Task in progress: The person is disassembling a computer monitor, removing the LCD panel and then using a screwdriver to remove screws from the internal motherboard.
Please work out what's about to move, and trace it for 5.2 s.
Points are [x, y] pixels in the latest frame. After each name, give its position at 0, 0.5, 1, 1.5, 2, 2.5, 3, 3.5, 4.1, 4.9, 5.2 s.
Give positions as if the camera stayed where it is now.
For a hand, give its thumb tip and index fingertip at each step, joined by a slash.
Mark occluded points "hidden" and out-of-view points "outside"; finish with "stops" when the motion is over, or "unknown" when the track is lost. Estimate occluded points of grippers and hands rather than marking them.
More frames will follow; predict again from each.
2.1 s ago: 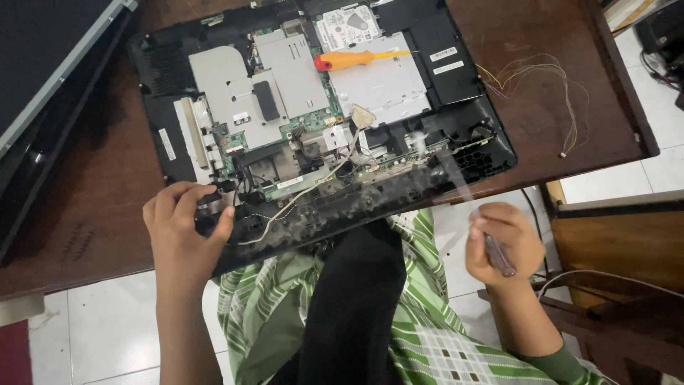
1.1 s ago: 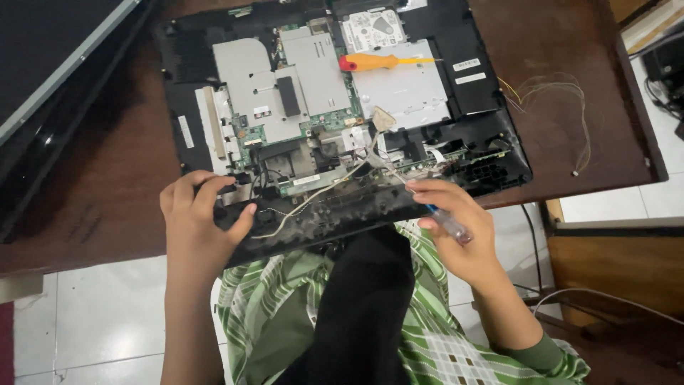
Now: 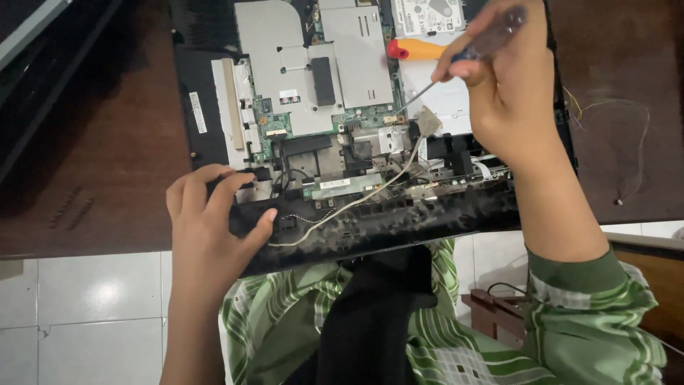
screwdriver with clear and blue handle: [462, 58] [439, 22] [424, 5] outside outside outside [411, 34] [278, 48] [280, 37] [298, 7] [277, 29]
right hand: [451, 58]/[480, 11] [406, 67]/[415, 49] [405, 83]/[407, 75] [402, 88]/[402, 76] [404, 84]/[410, 80] [409, 82]/[413, 70] [355, 104]/[369, 91] [268, 115]/[274, 102] [270, 114]/[279, 107] [289, 97]/[288, 87] [291, 110]/[290, 103]

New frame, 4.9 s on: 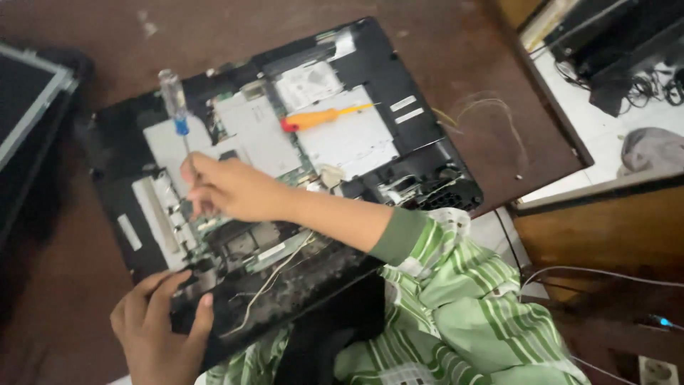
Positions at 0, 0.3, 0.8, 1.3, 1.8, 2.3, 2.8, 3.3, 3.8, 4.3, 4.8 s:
screwdriver with clear and blue handle: [182, 126] [169, 147] [207, 86] [219, 88] [235, 108] [238, 157] [217, 84] [220, 69] [276, 138] [294, 176] [284, 204]
left hand: [206, 304]/[185, 278] [208, 301]/[189, 275] [205, 302]/[188, 276] [204, 302]/[184, 277] [213, 293]/[189, 271] [190, 281]/[181, 263] [188, 279]/[171, 257] [180, 284]/[162, 263] [185, 286]/[167, 270] stops
right hand: [197, 194]/[193, 187] [202, 204]/[199, 199] [228, 135]/[230, 123] [225, 142]/[229, 130] [228, 146]/[232, 140] [192, 203]/[199, 199] [199, 140]/[195, 134] [222, 142]/[223, 136] [268, 206]/[273, 209] [275, 223]/[273, 229] [268, 233]/[260, 232]

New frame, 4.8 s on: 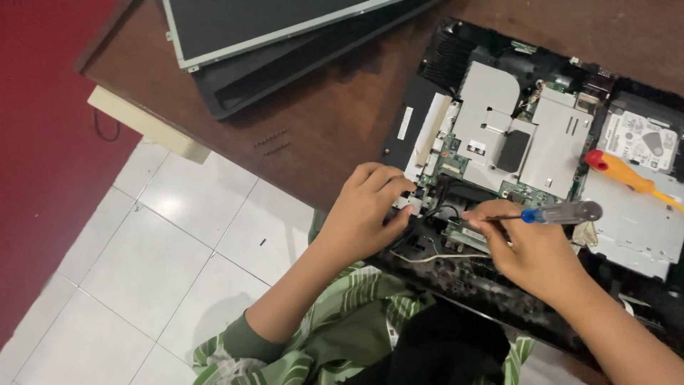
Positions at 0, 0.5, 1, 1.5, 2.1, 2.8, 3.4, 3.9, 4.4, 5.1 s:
screwdriver with clear and blue handle: [531, 216] [544, 209] [476, 261] [451, 283] [518, 233] [530, 216] [475, 287] [624, 192] [643, 215] outside
right hand: [487, 226]/[482, 220] [491, 226]/[487, 215] [468, 236]/[453, 228] [453, 246]/[448, 240] [482, 219]/[473, 230] [478, 216]/[479, 224] [458, 243]/[460, 244] [526, 195]/[534, 196] [559, 236]/[560, 233] [635, 236]/[634, 228]

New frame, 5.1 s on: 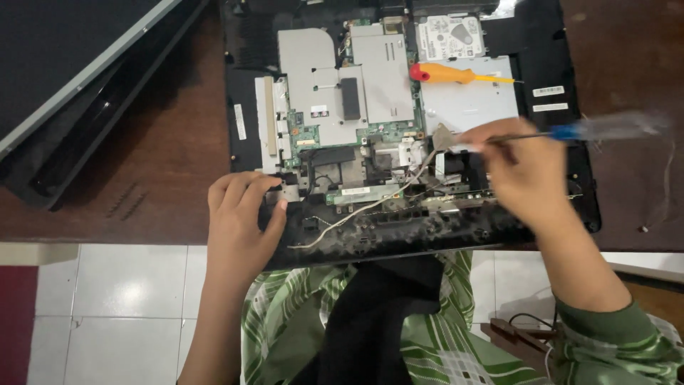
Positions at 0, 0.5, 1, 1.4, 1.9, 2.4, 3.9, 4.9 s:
screwdriver with clear and blue handle: [563, 133] [611, 180] [664, 234] stops
orange screwdriver with red cap: [453, 75] [453, 75] [453, 75] [442, 81] [350, 107] [326, 125] [279, 223] [279, 242]
open black monitor chassis with motherboard: [402, 128] [402, 128] [402, 128] [402, 128] [402, 128] [413, 125] [405, 127] [427, 118]
left hand: [281, 206]/[278, 182] [279, 206]/[276, 182] [279, 211]/[275, 186] [277, 208]/[269, 188] [265, 199]/[261, 178] [261, 196]/[252, 166] [250, 202]/[234, 178] [250, 204]/[235, 179]
right hand: [483, 144]/[477, 139] [666, 134]/[670, 119] [611, 133]/[614, 122] [479, 91]/[470, 63] [395, 112]/[400, 59] [372, 125]/[374, 86] [323, 190]/[319, 150] [323, 210]/[307, 176]

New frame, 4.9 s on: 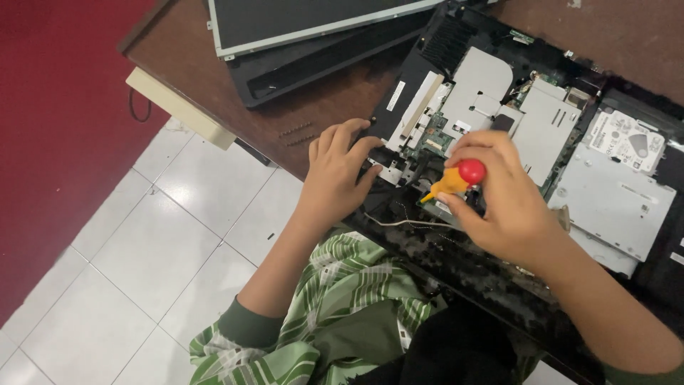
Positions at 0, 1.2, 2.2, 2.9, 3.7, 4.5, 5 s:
orange screwdriver with red cap: [449, 184] [561, 189] [573, 160] [584, 153] [533, 162] [536, 170] [533, 165]
left hand: [375, 171]/[378, 144] [424, 176]/[438, 155] [418, 168]/[429, 154] [477, 186]/[483, 174] [490, 193]/[472, 181] [467, 189]/[470, 186] [482, 193]/[463, 190]
right hand: [447, 198]/[453, 162] [499, 199]/[495, 179] [554, 150]/[517, 143] [605, 142]/[507, 156] [494, 180]/[481, 167] [485, 186]/[479, 171] [489, 183]/[492, 169]

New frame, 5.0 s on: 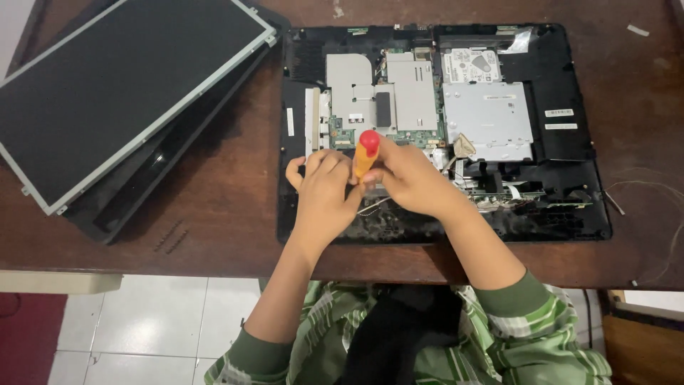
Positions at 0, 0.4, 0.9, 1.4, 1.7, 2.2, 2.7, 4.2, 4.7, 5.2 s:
orange screwdriver with red cap: [363, 159] [383, 162] [367, 163] [363, 166] [359, 160] [360, 159] [369, 172] [360, 160] [357, 155] [359, 161]
left hand: [369, 182]/[352, 187] [367, 181]/[365, 185] [364, 181]/[356, 183] [365, 182]/[351, 183] [366, 182]/[352, 180] [367, 178]/[358, 176] [365, 179]/[356, 187] [367, 181]/[358, 174] stops
right hand: [364, 175]/[362, 162] [376, 172]/[368, 174] [371, 170]/[359, 181] [371, 165]/[351, 168] [376, 158]/[345, 124] [366, 141]/[342, 142] [375, 130]/[354, 158] [377, 122]/[340, 150] [379, 117]/[340, 125] [376, 137]/[346, 142]

